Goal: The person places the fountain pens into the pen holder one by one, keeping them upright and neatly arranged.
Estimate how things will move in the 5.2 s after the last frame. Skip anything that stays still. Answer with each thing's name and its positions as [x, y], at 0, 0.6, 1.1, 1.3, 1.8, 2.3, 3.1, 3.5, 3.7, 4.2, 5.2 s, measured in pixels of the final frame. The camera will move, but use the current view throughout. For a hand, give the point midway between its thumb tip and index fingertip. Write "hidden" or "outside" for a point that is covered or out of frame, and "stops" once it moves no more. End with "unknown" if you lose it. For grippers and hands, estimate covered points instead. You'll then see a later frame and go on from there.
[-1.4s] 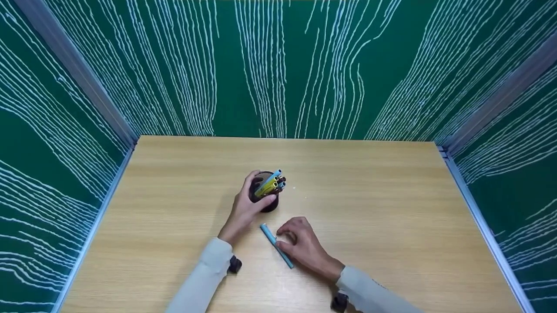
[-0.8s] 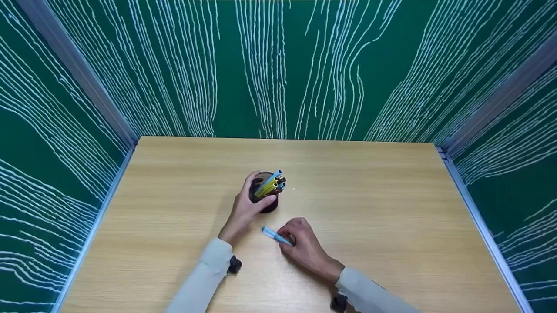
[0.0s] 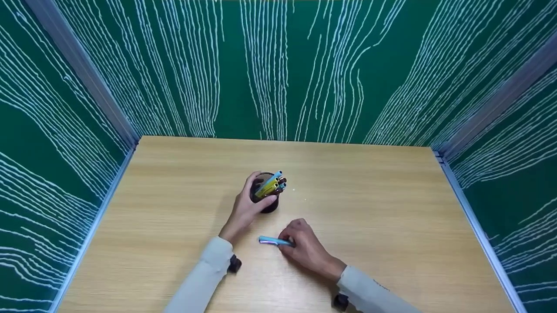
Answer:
light blue fountain pen: [278, 243] [287, 228] [298, 212] [300, 206] [295, 196] [289, 192] [281, 181] [279, 181] [279, 182] [279, 178] [282, 169]
right hand: [290, 242] [298, 230] [309, 213] [310, 208] [304, 198] [299, 193] [293, 178] [291, 178] [291, 179] [290, 175] [293, 168]

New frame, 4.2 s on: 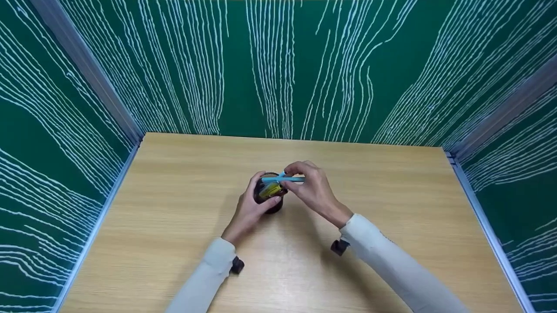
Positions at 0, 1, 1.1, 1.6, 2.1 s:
light blue fountain pen: [284, 179] [287, 170] [287, 164] [280, 165] [272, 184]
right hand: [295, 176] [298, 169] [298, 165] [290, 164] [288, 171]

